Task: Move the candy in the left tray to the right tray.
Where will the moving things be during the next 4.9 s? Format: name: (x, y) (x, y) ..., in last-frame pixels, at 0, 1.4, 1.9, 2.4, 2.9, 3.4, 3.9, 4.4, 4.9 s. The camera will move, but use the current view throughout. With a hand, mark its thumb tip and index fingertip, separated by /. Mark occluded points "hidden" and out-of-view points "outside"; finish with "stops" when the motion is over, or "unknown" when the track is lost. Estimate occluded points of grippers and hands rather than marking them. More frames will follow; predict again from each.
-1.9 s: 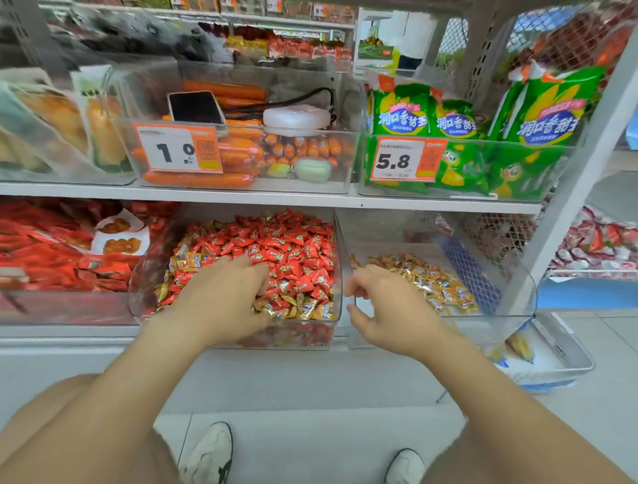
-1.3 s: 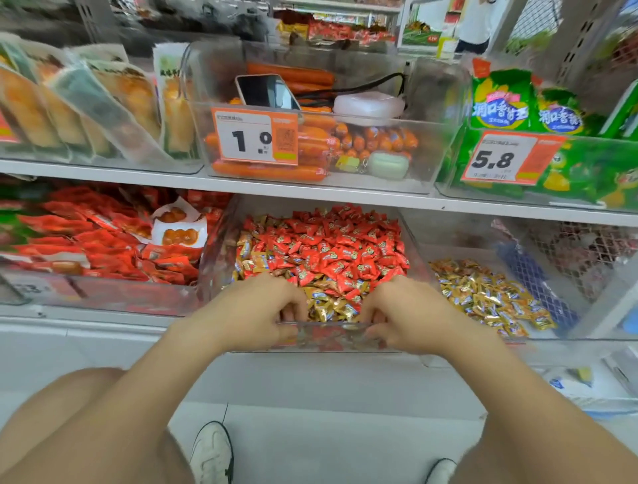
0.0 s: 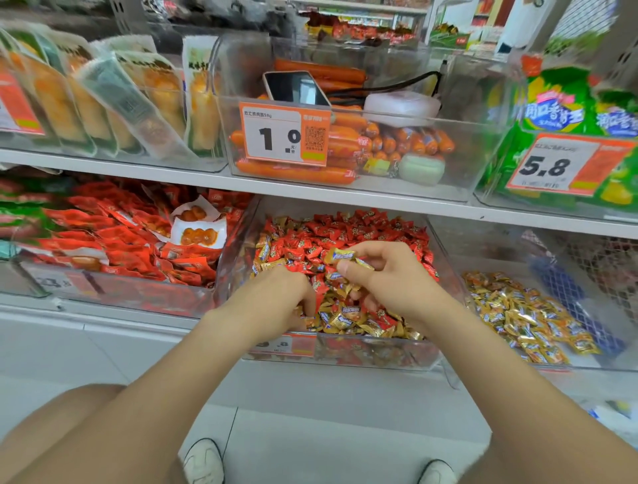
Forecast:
handful of gold-wrapped candies: hidden hidden hidden hidden hidden hidden (336, 323) (337, 313) (319, 317)
handful of gold-wrapped candies: hidden hidden hidden hidden hidden (377, 310) (400, 328) (378, 327) (357, 326)
left hand: (305, 322)/(312, 309) (523, 360)/(493, 329) (394, 343)/(389, 340) (349, 302)/(345, 307) (363, 335)/(367, 329) (328, 323)/(328, 312) (330, 336)/(360, 332) (333, 314)/(347, 316) (323, 331)/(334, 321)
right hand: (341, 265)/(344, 262) (540, 368)/(520, 353) (440, 324)/(465, 342) (424, 296)/(458, 310) (388, 335)/(364, 317) (374, 313)/(384, 313) (419, 315)/(384, 326) (390, 337)/(347, 320) (360, 325)/(339, 311)

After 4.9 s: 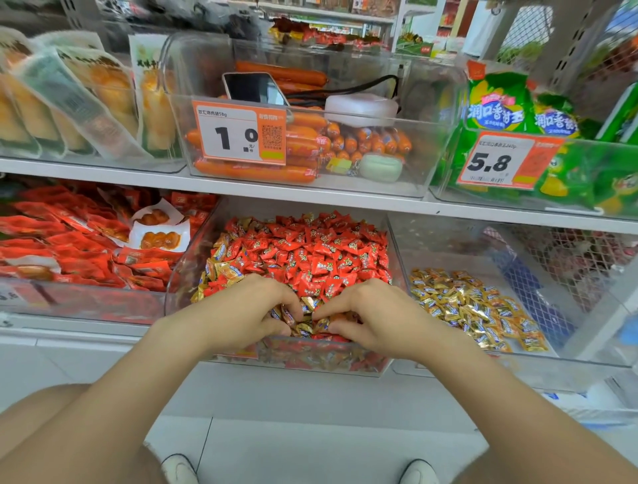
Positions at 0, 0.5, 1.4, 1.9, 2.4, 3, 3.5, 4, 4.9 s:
handful of gold-wrapped candies: (287, 316) hidden hidden (263, 284) (304, 282) (486, 290) hidden hidden hidden
handful of gold-wrapped candies: (324, 322) (327, 314) (332, 298) (324, 266) (330, 250) (503, 297) hidden hidden hidden
left hand: (291, 330)/(302, 319) (290, 329)/(316, 304) (271, 311)/(278, 318) (281, 289)/(273, 289) (307, 273)/(299, 256) (489, 294)/(499, 281) (326, 262)/(324, 248) (257, 243)/(247, 221) (261, 228)/(251, 230)
right hand: (326, 322)/(306, 308) (347, 271)/(362, 299) (331, 295)/(327, 304) (315, 259)/(306, 259) (315, 242)/(314, 245) (507, 287)/(492, 303) (410, 275)/(395, 272) (278, 253)/(289, 218) (284, 224)/(282, 217)

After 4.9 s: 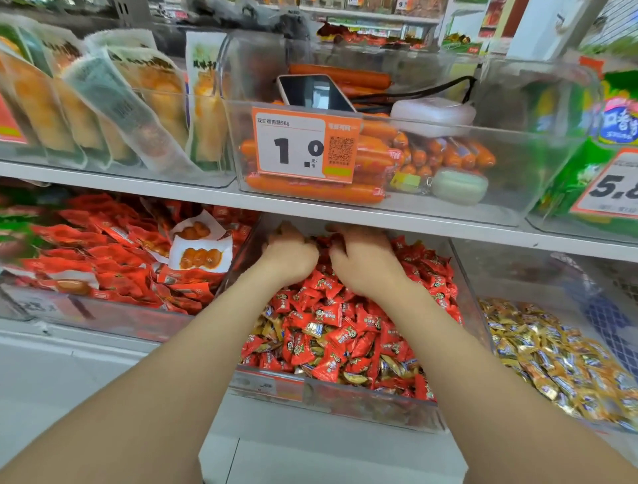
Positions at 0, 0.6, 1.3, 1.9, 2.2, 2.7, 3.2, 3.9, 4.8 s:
handful of gold-wrapped candies: hidden hidden hidden (329, 278) (329, 279) (294, 253) (290, 249) (295, 292) (295, 265)
handful of gold-wrapped candies: hidden hidden hidden hidden (377, 271) (362, 273) (349, 274) (353, 281) (319, 271)
left hand: (307, 247)/(293, 247) (310, 217)/(316, 220) (311, 276)/(316, 256) (340, 294)/(329, 257) (338, 288)/(331, 264) (298, 250)/(305, 244) (295, 254)/(306, 245) (298, 303)/(296, 287) (300, 263)/(278, 266)
right hand: (335, 245)/(330, 235) (338, 258)/(340, 248) (359, 299)/(344, 262) (370, 291)/(354, 261) (374, 278)/(365, 268) (381, 264)/(359, 256) (350, 276)/(345, 281) (358, 265)/(345, 292) (310, 282)/(301, 265)

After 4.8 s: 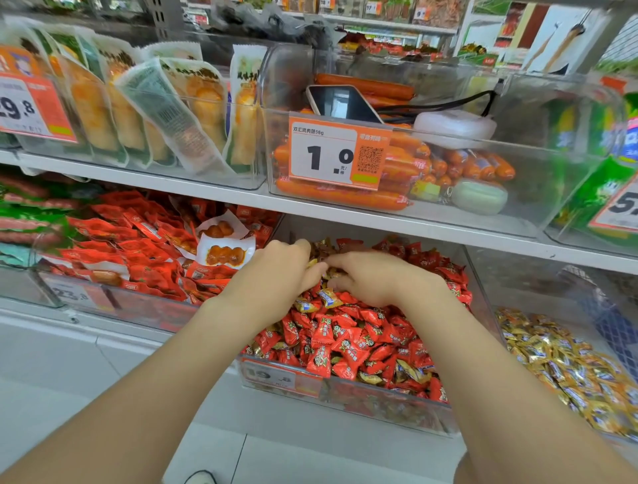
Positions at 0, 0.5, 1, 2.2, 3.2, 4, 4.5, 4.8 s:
handful of gold-wrapped candies: (315, 265) (304, 302) hidden (602, 363) hidden hidden hidden hidden
handful of gold-wrapped candies: (336, 272) (368, 243) (381, 250) (619, 374) hidden hidden hidden hidden
left hand: (320, 264)/(299, 266) (327, 325)/(312, 298) (324, 279)/(322, 282) (620, 382)/(598, 354) (364, 302)/(365, 265) (372, 285)/(367, 272) (368, 276)/(365, 259) (373, 276)/(368, 255)
right hand: (328, 283)/(319, 266) (364, 247)/(371, 262) (380, 256)/(379, 246) (617, 363)/(597, 355) (396, 327)/(401, 279) (381, 300)/(371, 270) (407, 284)/(406, 277) (399, 292)/(411, 285)

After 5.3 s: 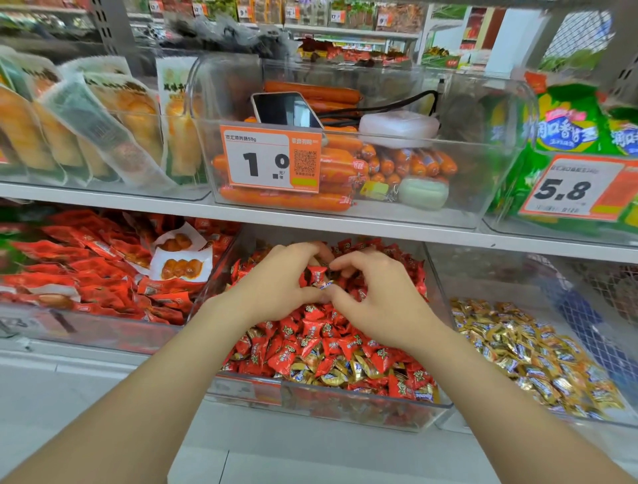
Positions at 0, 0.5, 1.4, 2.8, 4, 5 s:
left hand: (333, 297)/(332, 262) (319, 278)/(318, 268) (327, 345)/(373, 356) (356, 322)/(330, 332) (365, 338)/(357, 318) (350, 366)/(379, 340)
right hand: (332, 286)/(327, 270) (367, 271)/(352, 271) (366, 357)/(368, 339) (376, 317)/(386, 326) (355, 336)/(391, 340) (410, 321)/(389, 327)

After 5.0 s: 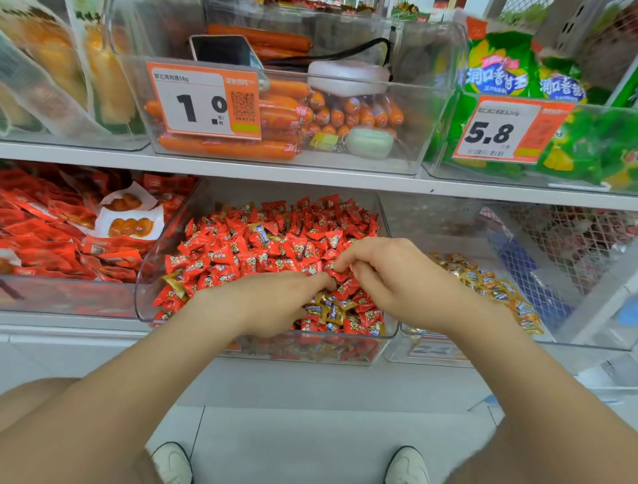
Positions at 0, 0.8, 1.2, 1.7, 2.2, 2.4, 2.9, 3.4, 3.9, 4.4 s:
handful of gold-wrapped candies: hidden (315, 306) (302, 278) (306, 228) (449, 271) (482, 274) hidden hidden hidden hidden
handful of gold-wrapped candies: hidden (336, 320) (324, 285) (341, 246) (499, 296) (511, 293) hidden hidden hidden hidden
gold-wrapped candy: hidden hidden hidden hidden hidden hidden hidden hidden (270, 241) (295, 229)
left hand: (306, 313)/(333, 288) (321, 314)/(326, 299) (314, 288)/(312, 285) (316, 226)/(317, 235) (471, 274)/(461, 279) (501, 280)/(473, 264) (386, 270)/(376, 279) (267, 243)/(248, 234) (265, 242)/(260, 238) (263, 238)/(272, 222)
right hand: (357, 265)/(338, 272) (332, 331)/(322, 305) (323, 288)/(324, 281) (320, 246)/(321, 242) (506, 272)/(501, 285) (516, 285)/(496, 282) (442, 274)/(423, 272) (282, 236)/(275, 225) (282, 242)/(280, 227) (285, 239)/(282, 222)

